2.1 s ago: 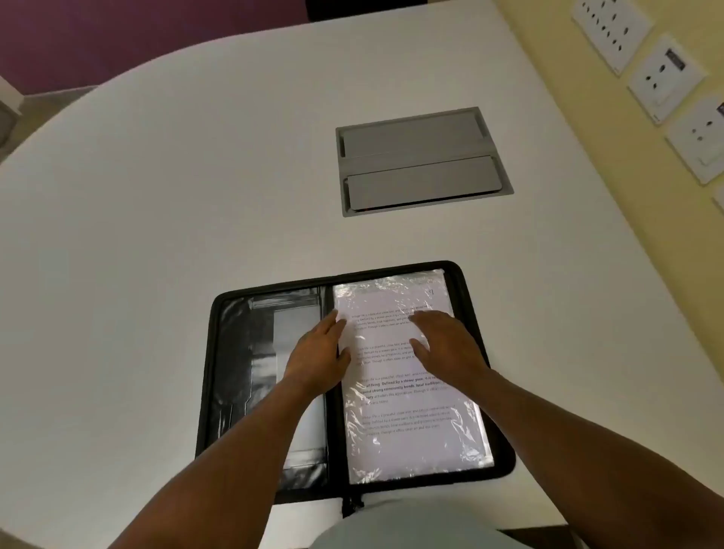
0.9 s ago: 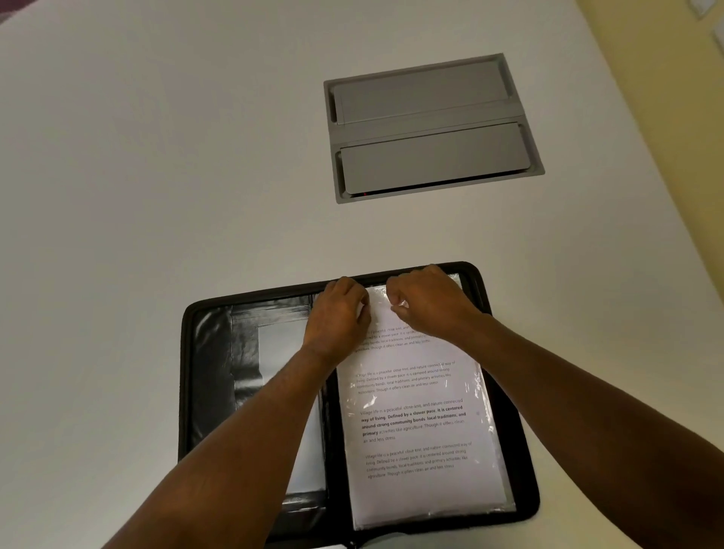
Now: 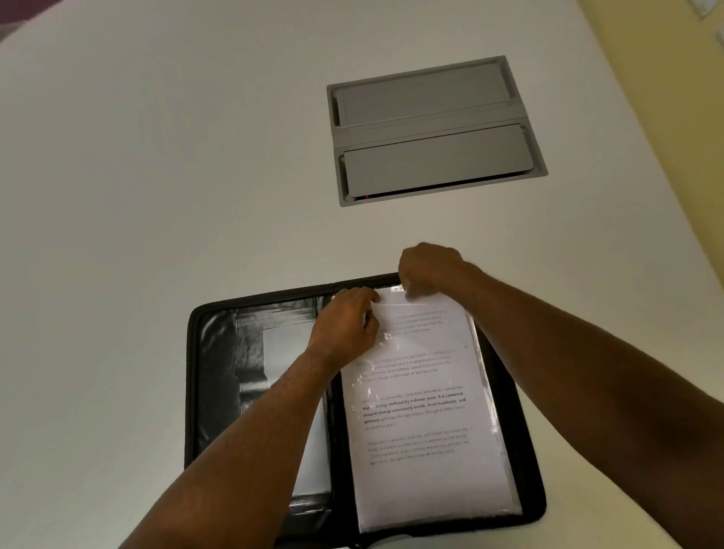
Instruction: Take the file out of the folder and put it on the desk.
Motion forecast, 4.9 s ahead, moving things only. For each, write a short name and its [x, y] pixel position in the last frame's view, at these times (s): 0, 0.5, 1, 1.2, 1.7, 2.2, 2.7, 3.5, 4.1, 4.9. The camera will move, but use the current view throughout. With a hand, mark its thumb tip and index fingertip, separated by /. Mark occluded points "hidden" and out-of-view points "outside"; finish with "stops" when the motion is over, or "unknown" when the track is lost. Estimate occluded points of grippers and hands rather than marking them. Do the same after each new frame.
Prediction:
printed paper sheet: [421, 387] [398, 271] [471, 128] [540, 156] [634, 298] [601, 326] [610, 329] stops
clear plastic sleeve: [423, 403] [426, 403] [422, 401] [419, 402] [418, 402] [423, 404] [428, 406] [422, 421] [281, 428] [272, 417]
left hand: [375, 313]/[377, 298] [385, 306]/[388, 289] [388, 315]/[391, 297] [388, 324]/[389, 294] [396, 314]/[393, 291] [408, 316]/[408, 305] [407, 318]/[409, 309] [417, 345]/[402, 368] [235, 384]/[244, 384] [337, 357]/[335, 329]
right hand: [407, 297]/[409, 281] [413, 175]/[414, 170] [563, 57]/[572, 51] [658, 95]/[663, 91] [701, 221]/[699, 214] [647, 244]/[659, 226] [457, 375]/[464, 337] [405, 371]/[397, 378] [356, 415]/[357, 395] [425, 375]/[438, 330]

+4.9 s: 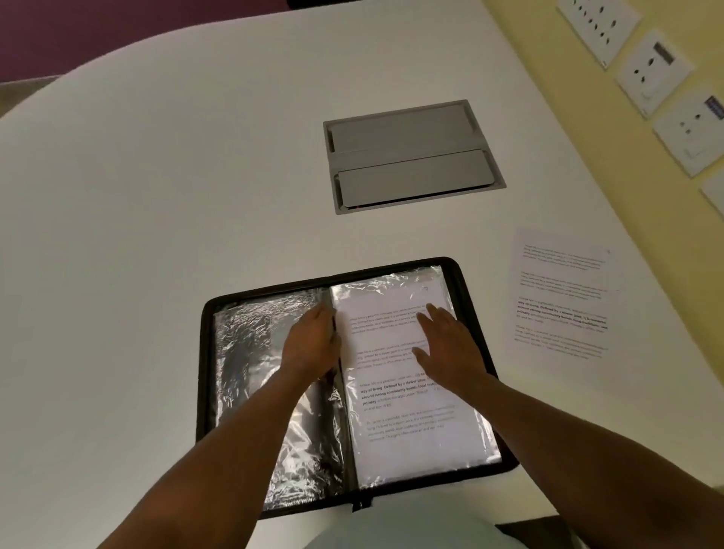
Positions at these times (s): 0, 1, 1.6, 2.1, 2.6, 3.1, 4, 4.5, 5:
printed paper sheet: [409, 376] [412, 371] [411, 373] [383, 265] [434, 129] [548, 241] [559, 301] stops
clear plastic sleeve: [409, 374] [412, 370] [411, 372] [415, 371] [412, 374] [408, 377] [409, 374] [409, 378] [371, 384]
left hand: [336, 331]/[335, 310] [371, 296]/[375, 289] [369, 298]/[373, 294] [386, 288]/[392, 276] [396, 297]/[396, 284] [400, 299]/[396, 268] [401, 290]/[403, 287] [408, 289]/[404, 290] [380, 311]/[367, 308]
right hand: [412, 345]/[422, 308] [389, 282]/[394, 287] [405, 291]/[399, 280] [388, 184]/[390, 178] [494, 60]/[491, 56] [595, 170]/[594, 172] [578, 215]/[580, 215] [436, 327]/[443, 323] [363, 322]/[347, 319]

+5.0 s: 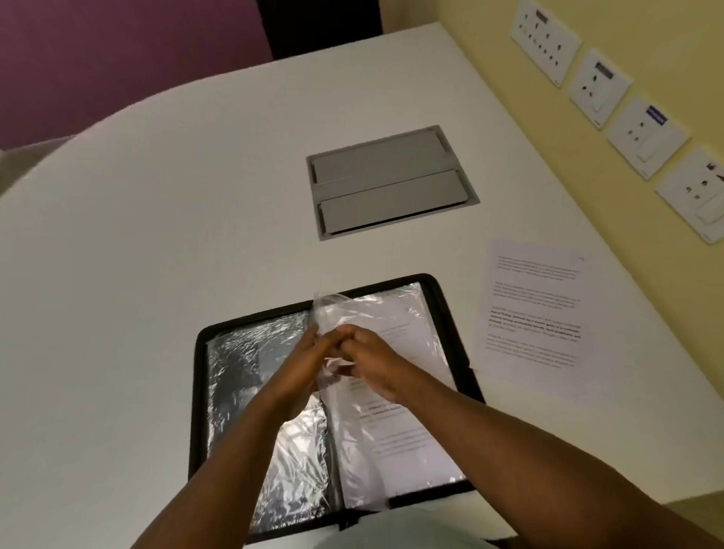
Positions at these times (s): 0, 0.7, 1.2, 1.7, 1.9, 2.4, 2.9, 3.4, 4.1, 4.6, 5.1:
printed paper sheet: [396, 396] [396, 396] [396, 396] [396, 396] [396, 396] [396, 396] [394, 389] [376, 332] [349, 160] [454, 207] [520, 317]
clear plastic sleeve: [348, 402] [262, 423] [264, 412] stops
left hand: [345, 328]/[339, 327] [216, 402]/[205, 400] [325, 381]/[322, 351] [340, 341]/[335, 305] [340, 325]/[338, 297] [339, 316]/[344, 308] [342, 317]/[349, 309] [343, 308]/[346, 295] [350, 312]/[356, 301] [357, 317]/[360, 303] [368, 314]/[368, 298]
right hand: [334, 340]/[320, 339] [385, 379]/[399, 346] [402, 378]/[430, 347] [402, 339]/[416, 321] [393, 315]/[405, 296] [369, 289]/[364, 287] [381, 312]/[382, 296] [359, 257]/[363, 251] [388, 100]/[392, 100] [527, 187]/[535, 189] [570, 249]/[571, 249]

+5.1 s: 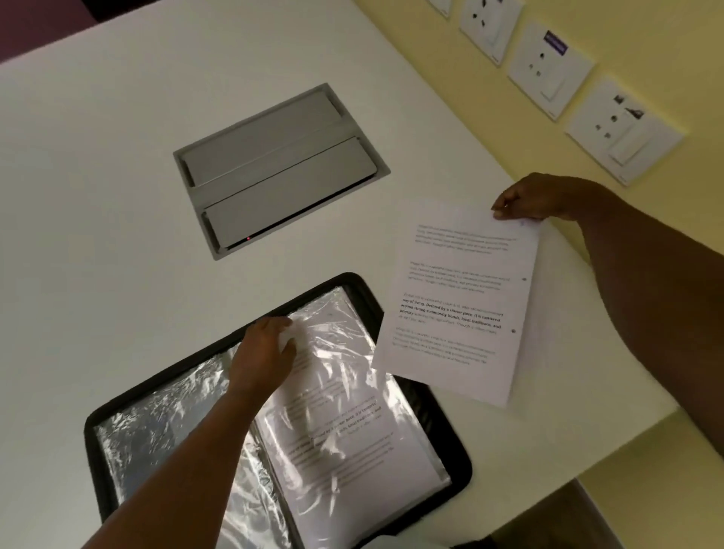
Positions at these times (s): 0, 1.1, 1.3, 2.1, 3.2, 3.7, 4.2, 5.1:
clear plastic sleeve: [344, 417] [298, 443] [269, 483] [200, 502] [194, 494] stops
left hand: [292, 341]/[288, 320] [249, 358]/[199, 334] [208, 405]/[215, 393] [103, 509]/[91, 503] [272, 418]/[254, 392] [264, 367]/[260, 346] [265, 355]/[263, 346] [259, 350]/[264, 346]
right hand: [494, 215]/[494, 214] [289, 400]/[297, 408] [208, 442]/[204, 446] [310, 455]/[321, 393] [396, 351]/[404, 329] [329, 353]/[330, 313] [295, 349]/[298, 344] [302, 325]/[290, 311]

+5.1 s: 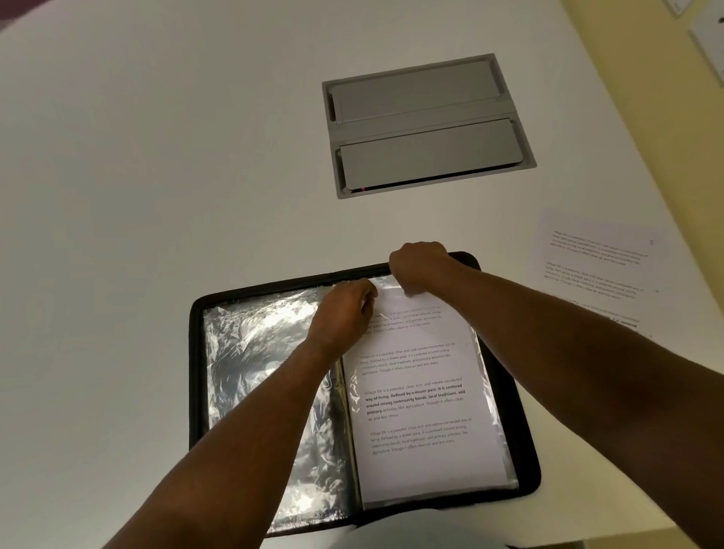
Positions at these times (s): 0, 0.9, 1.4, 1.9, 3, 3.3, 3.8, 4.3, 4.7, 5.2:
printed paper sheet: [421, 376] [448, 140] [594, 270] [588, 309] [598, 301] stops
clear plastic sleeve: [423, 383] [422, 390] [424, 390] [432, 387] [329, 432] [262, 448] [274, 427] [277, 399] stops
left hand: [370, 296]/[374, 294] [383, 293]/[390, 287] [388, 303]/[395, 296] [436, 304]/[436, 299] [317, 352]/[267, 327] [212, 396]/[225, 381] [225, 381]/[210, 356] [374, 327]/[367, 288] [372, 314]/[370, 291] [376, 295]/[378, 282]
right hand: [411, 288]/[401, 270] [542, 50]/[546, 44] [685, 185]/[675, 173] [644, 231]/[649, 221] [285, 411]/[267, 368] [226, 446]/[223, 406] [395, 392]/[399, 345] [431, 327]/[441, 284] [428, 315]/[428, 277] [424, 300]/[424, 302]

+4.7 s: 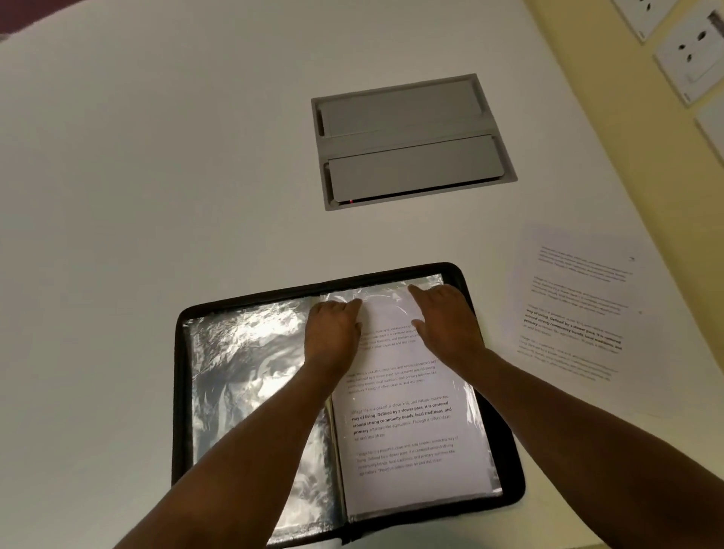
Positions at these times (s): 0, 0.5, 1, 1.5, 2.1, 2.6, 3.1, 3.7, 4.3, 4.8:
printed paper sheet: [409, 396] [409, 396] [408, 393] [410, 381] [380, 161] [513, 165] [586, 311] [565, 320] stops
clear plastic sleeve: [409, 394] [411, 392] [409, 395] [410, 395] [406, 395] [407, 400] [409, 393] [413, 392] [401, 398] [273, 458]
left hand: [358, 324]/[356, 301] [362, 304]/[364, 292] [355, 300]/[358, 302] [353, 305]/[358, 299] [364, 302]/[372, 295] [358, 318]/[367, 308] [369, 319]/[375, 309] [381, 316]/[384, 313] [376, 311]/[346, 275] [257, 380]/[273, 376]
right hand: [413, 324]/[413, 287] [409, 309]/[409, 312] [398, 297]/[387, 296] [392, 296]/[395, 281] [418, 66]/[420, 61] [617, 85]/[607, 86] [633, 229]/[632, 225] [599, 225]/[602, 226] [411, 355]/[416, 361] [269, 350]/[236, 385]

